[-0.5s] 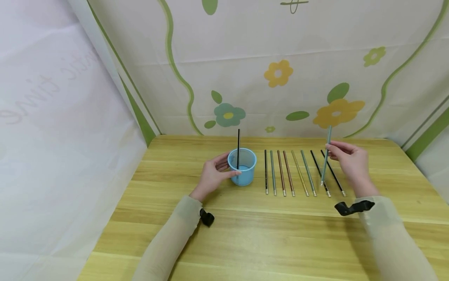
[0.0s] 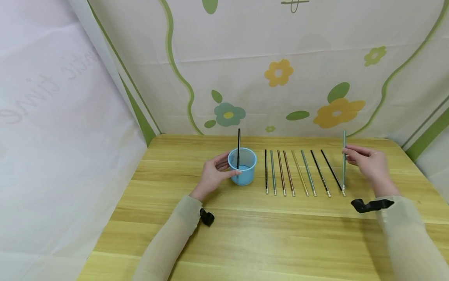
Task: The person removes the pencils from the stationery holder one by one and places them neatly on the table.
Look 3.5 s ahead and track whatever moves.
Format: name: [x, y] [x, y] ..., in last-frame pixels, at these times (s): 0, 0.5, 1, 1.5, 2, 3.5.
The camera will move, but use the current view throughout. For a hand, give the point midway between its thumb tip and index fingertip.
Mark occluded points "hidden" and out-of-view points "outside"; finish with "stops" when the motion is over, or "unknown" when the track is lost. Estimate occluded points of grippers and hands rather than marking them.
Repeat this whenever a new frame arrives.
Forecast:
teal pencil: [344, 161] [356, 164] [351, 169] [346, 172] [346, 172] hidden
right hand: [347, 148] [355, 151] [349, 159] [344, 160] [344, 160] [304, 135]

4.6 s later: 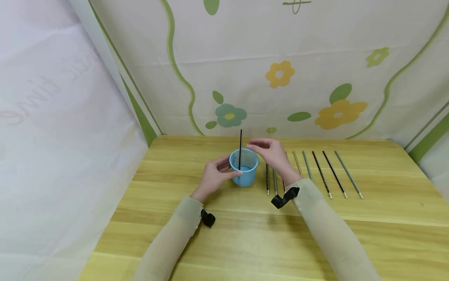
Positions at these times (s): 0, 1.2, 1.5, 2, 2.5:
black pencil: [240, 152] [239, 152] [240, 151] [241, 148] [246, 142]
right hand: [248, 143] [239, 144] [240, 143] [242, 138] [248, 132]

